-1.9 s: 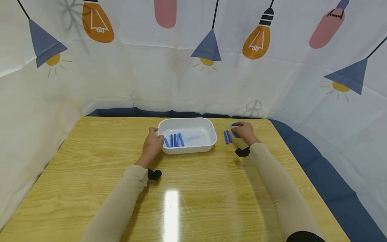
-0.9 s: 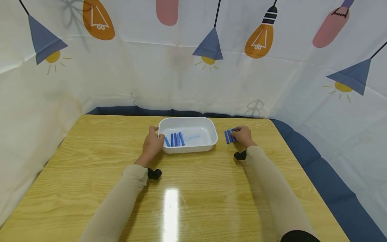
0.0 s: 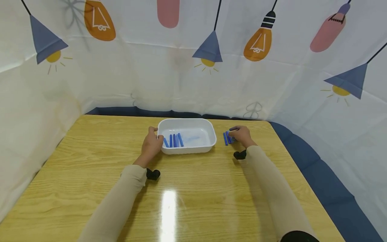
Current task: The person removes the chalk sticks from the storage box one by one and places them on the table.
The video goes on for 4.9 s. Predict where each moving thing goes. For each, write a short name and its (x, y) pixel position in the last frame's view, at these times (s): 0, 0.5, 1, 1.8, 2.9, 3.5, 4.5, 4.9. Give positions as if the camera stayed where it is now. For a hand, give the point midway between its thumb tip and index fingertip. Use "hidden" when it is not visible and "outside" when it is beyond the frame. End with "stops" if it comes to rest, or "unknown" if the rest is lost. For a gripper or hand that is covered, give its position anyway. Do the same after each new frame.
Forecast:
right hand: (231, 132) (226, 125) (216, 120) (207, 120) (186, 126) (180, 131) (180, 138) (179, 139)

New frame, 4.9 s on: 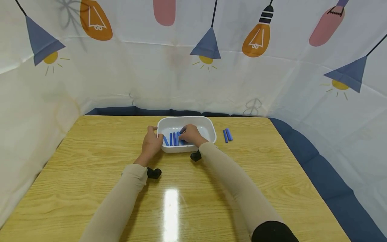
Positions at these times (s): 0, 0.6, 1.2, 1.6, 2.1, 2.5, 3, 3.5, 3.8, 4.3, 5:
blue chalk stick: (180, 138) (181, 134) (183, 130) (185, 127) (197, 122) (208, 119) (220, 121) (231, 126) (233, 130) (233, 134) (233, 135)
right hand: (179, 137) (179, 133) (180, 129) (184, 124) (195, 119) (206, 116) (219, 118) (231, 124) (233, 128) (234, 132) (234, 132)

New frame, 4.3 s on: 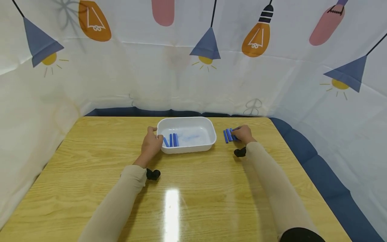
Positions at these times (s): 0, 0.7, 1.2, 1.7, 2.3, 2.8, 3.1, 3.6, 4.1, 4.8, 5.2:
right hand: (234, 132) (234, 132) (231, 125) (222, 118) (209, 115) (189, 119) (182, 124) (176, 131) (175, 137) stops

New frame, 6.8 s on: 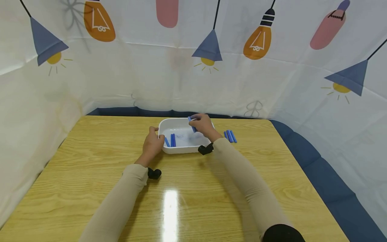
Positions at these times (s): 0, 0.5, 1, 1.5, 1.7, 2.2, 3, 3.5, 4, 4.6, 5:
light blue chalk stick: (192, 124) (202, 121) (222, 121) (230, 123) (232, 124) (239, 128) (237, 135) stops
right hand: (190, 120) (201, 117) (221, 117) (230, 119) (232, 120) (239, 124) (238, 133) (237, 133) (237, 133) (234, 127) (232, 123)

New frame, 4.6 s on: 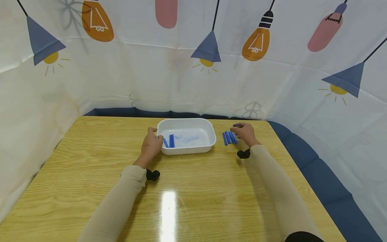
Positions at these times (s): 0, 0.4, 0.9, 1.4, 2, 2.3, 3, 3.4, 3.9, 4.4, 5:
right hand: (233, 128) (231, 124) (228, 121) (220, 119) (211, 118) (206, 118) (190, 124) (183, 127) (175, 130) (171, 131) (170, 134)

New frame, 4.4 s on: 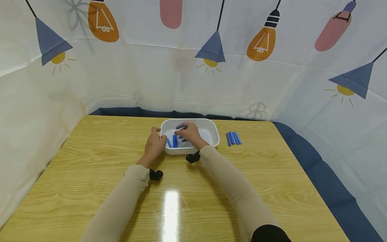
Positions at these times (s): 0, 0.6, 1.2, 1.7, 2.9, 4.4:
dark blue chalk stick: (177, 141) (177, 141) (177, 141) (177, 140) (179, 133) (199, 122)
right hand: (175, 131) (174, 134) (175, 138) (175, 138) (176, 131) (197, 118)

